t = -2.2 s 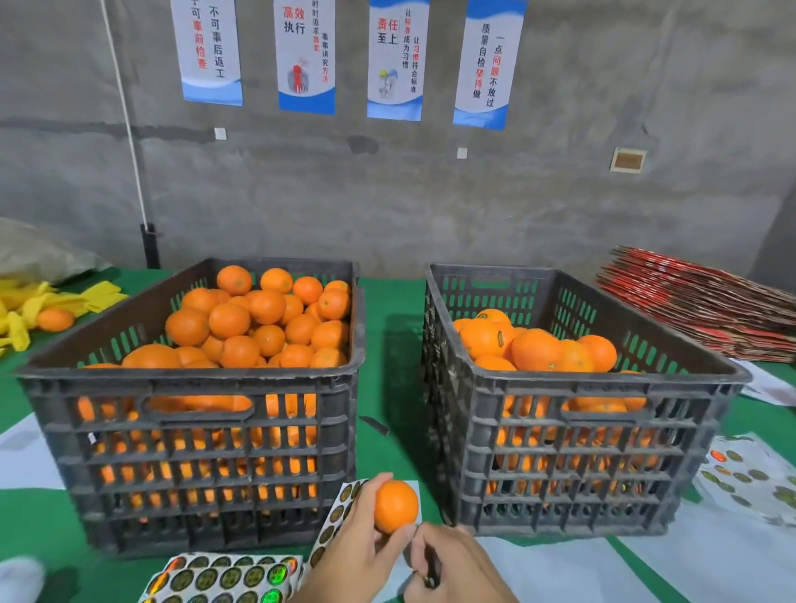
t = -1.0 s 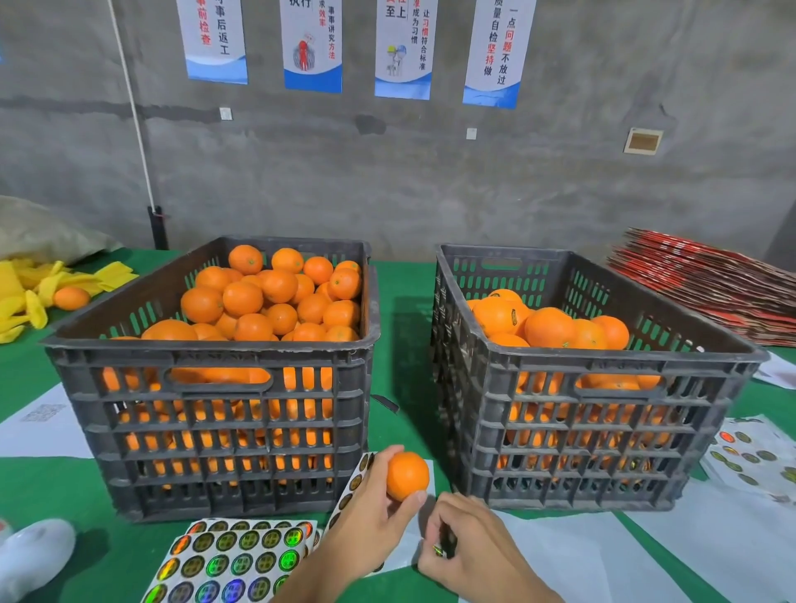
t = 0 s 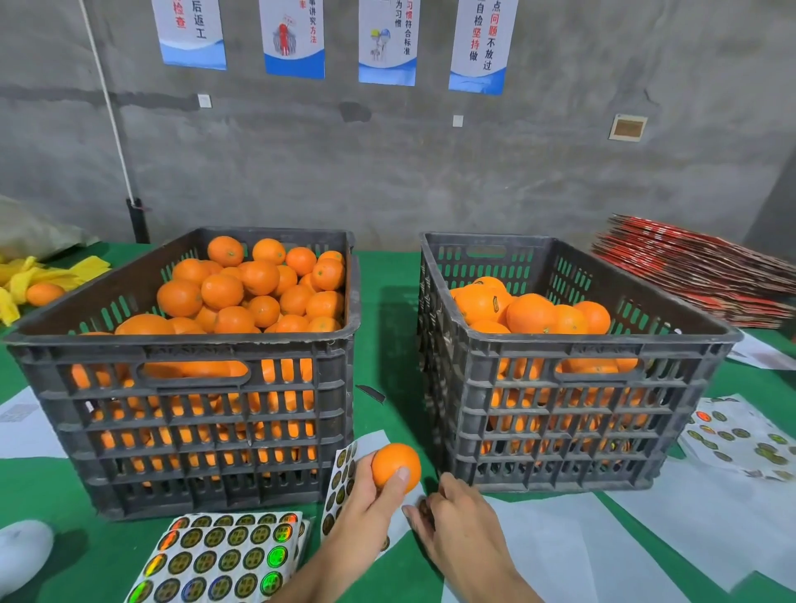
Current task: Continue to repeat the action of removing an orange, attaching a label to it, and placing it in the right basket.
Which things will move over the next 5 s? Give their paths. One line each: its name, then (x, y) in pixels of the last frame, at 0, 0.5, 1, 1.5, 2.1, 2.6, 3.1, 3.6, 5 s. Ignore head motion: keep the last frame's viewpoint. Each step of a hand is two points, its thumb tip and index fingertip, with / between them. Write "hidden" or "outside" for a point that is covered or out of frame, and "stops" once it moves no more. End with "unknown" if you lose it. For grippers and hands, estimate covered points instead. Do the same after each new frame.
orange: (396, 468) (396, 467) (390, 463) (391, 465) (387, 464) (391, 471) (393, 422) (469, 283) hidden
partly used sticker sheet: (367, 497) (366, 492) (357, 489) (357, 491) (357, 492) (359, 491) (397, 545) stops
left hand: (409, 467)/(395, 449) (407, 460)/(391, 444) (399, 460)/(387, 444) (401, 464)/(391, 445) (396, 463)/(387, 445) (385, 457)/(390, 445) (384, 409)/(390, 399) (430, 306)/(422, 286) (415, 496)/(395, 454)
right hand: (407, 535)/(432, 538) (410, 541)/(430, 539) (389, 538)/(415, 531) (413, 529)/(428, 533) (409, 494)/(413, 494) (427, 473)/(428, 486) (409, 439)/(414, 406) (455, 312)/(498, 266) (540, 289)/(534, 284)

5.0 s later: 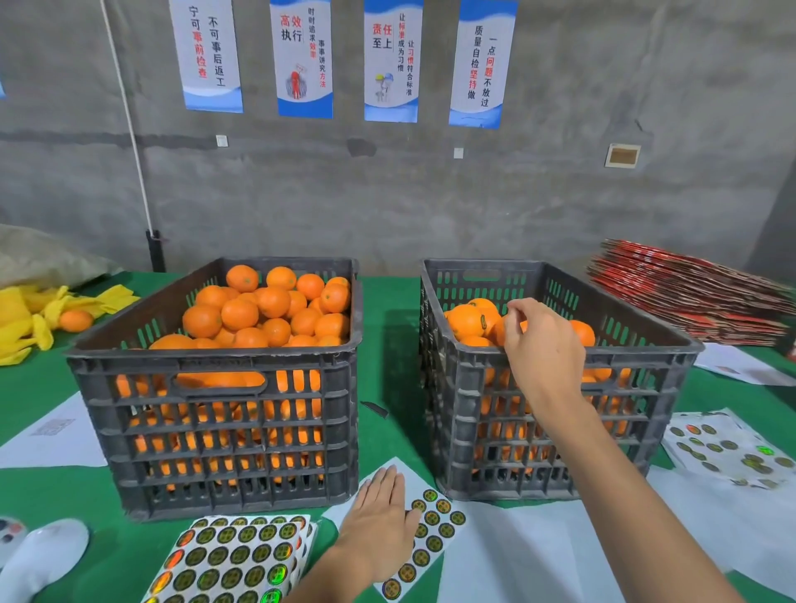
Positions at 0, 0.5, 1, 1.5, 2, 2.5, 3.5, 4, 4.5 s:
orange: hidden hidden hidden hidden hidden (341, 264) (385, 455) (391, 442) (436, 306)
left hand: (415, 503)/(396, 465) (399, 431)/(398, 397) (360, 341)/(369, 329) (324, 350)/(339, 335) (318, 343)/(336, 338) (354, 267)/(333, 238) (395, 459)/(380, 431) (399, 446)/(384, 424) (413, 305)/(407, 284)
right hand: (519, 307)/(515, 304) (433, 346)/(430, 338) (384, 475)/(387, 468) (371, 528)/(372, 501) (371, 546)/(371, 506) (378, 528)/(374, 499) (402, 493)/(394, 505) (415, 443)/(406, 430) (428, 326)/(452, 277)

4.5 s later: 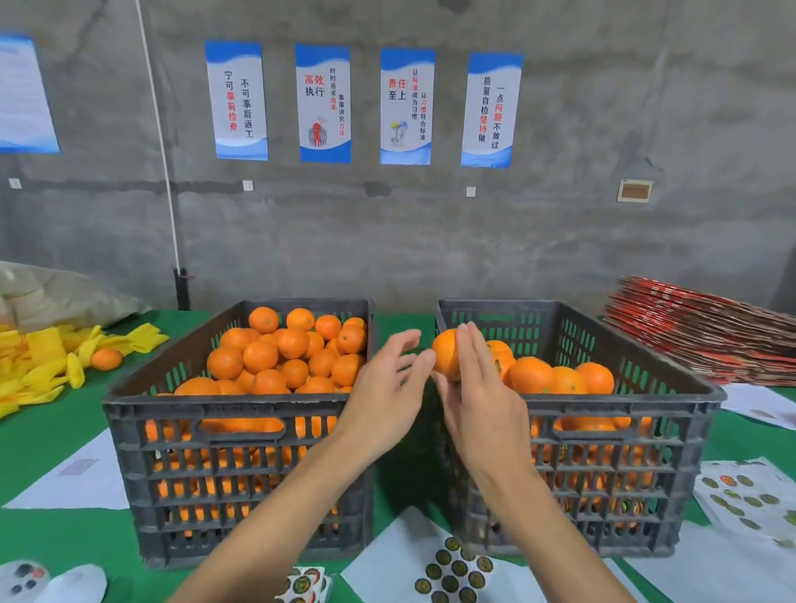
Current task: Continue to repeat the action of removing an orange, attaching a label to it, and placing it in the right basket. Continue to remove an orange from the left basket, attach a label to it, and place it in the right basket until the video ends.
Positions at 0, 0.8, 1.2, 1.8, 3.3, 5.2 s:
orange: hidden hidden (350, 359) (431, 423) (409, 517) (514, 346)
left hand: (428, 354)/(422, 331) (342, 411)/(332, 408) (359, 368)/(348, 337) (445, 453)/(421, 402) (418, 531)/(399, 493) unknown
right hand: (443, 374)/(465, 326) (498, 350)/(496, 333) (446, 372)/(442, 354) (434, 465)/(448, 439) (420, 578)/(418, 594) (469, 345)/(476, 329)

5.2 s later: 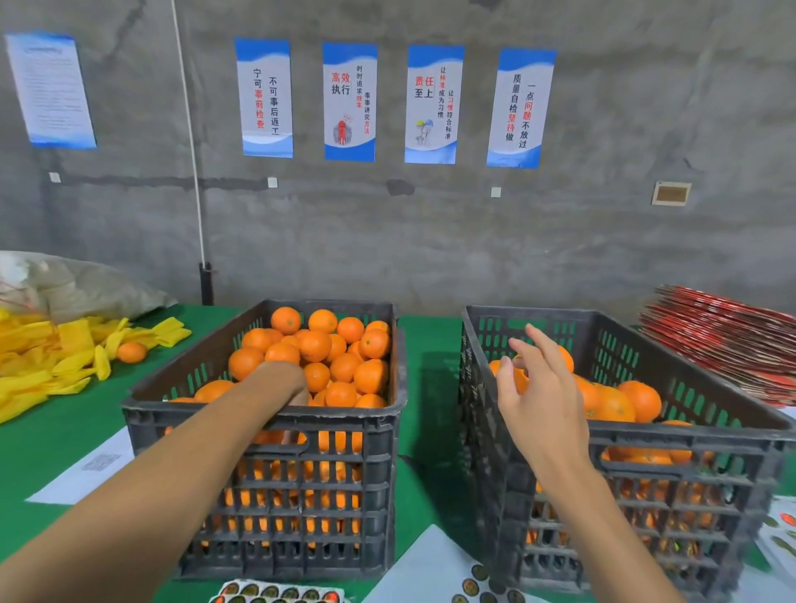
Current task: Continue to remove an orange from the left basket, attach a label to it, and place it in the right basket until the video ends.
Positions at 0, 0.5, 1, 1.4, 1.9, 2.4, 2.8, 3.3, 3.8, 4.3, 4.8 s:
orange: hidden hidden (434, 369) (466, 516) (443, 568) (431, 566) (431, 567) (430, 574) stops
right hand: (508, 361)/(515, 344) (501, 372)/(501, 357) (434, 412)/(461, 365) (462, 540)/(483, 517) outside/(459, 599) outside/(453, 599) outside outside outside outside outside

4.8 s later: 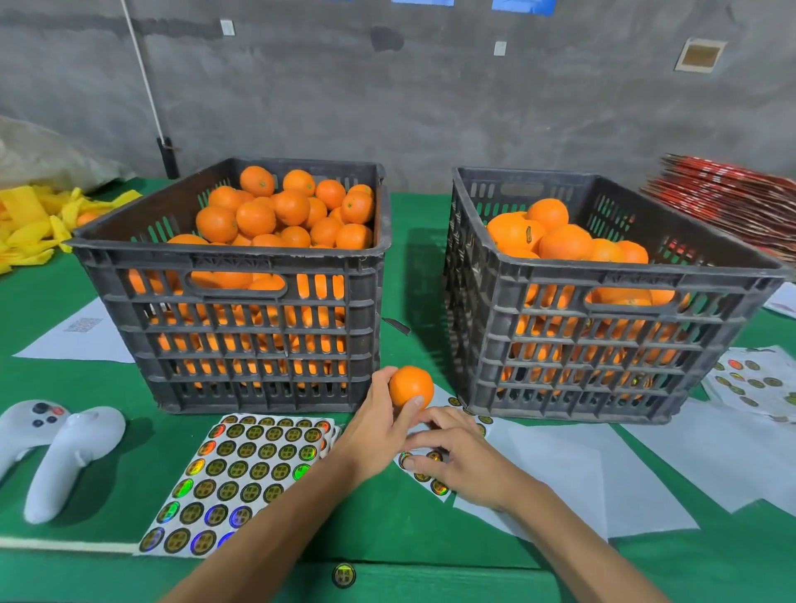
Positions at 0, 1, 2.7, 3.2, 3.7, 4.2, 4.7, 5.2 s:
orange: (410, 388) (418, 385) (492, 218) stops
orange: hidden hidden hidden hidden hidden (448, 218) (426, 369) (409, 384)
left hand: (423, 396)/(405, 371) (430, 402)/(415, 358) (359, 227)/(360, 199) unknown
right hand: (403, 461)/(394, 448) (438, 398)/(436, 382) (511, 184)/(531, 156) (483, 191)/(496, 175) (478, 192)/(488, 178) (439, 231)/(469, 187) (458, 378)/(452, 379) (421, 432)/(430, 419)

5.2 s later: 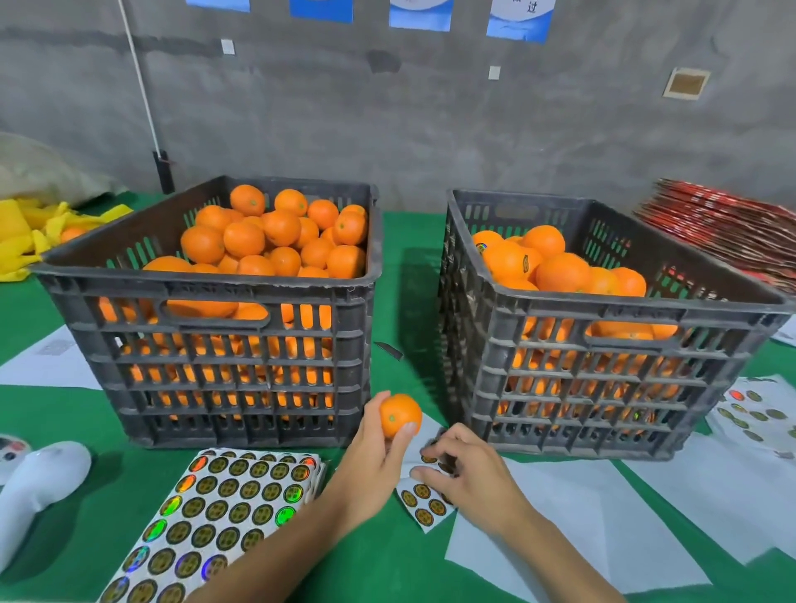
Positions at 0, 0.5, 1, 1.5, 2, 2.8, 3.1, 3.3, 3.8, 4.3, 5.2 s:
orange: (399, 416) (398, 419) (402, 425) (406, 427) stops
left hand: (411, 424)/(392, 391) (411, 429)/(394, 392) (417, 435)/(402, 398) (421, 440)/(406, 395) (413, 451)/(414, 404) (405, 451)/(406, 404) stops
right hand: (411, 470)/(421, 454) (421, 466)/(419, 461) (423, 465)/(421, 460) (417, 472)/(420, 456) (424, 463)/(421, 448) (421, 465)/(428, 463) (425, 469)/(428, 461) (426, 470)/(423, 446) (427, 473)/(429, 468) (426, 480)/(435, 448) (421, 465)/(419, 447)

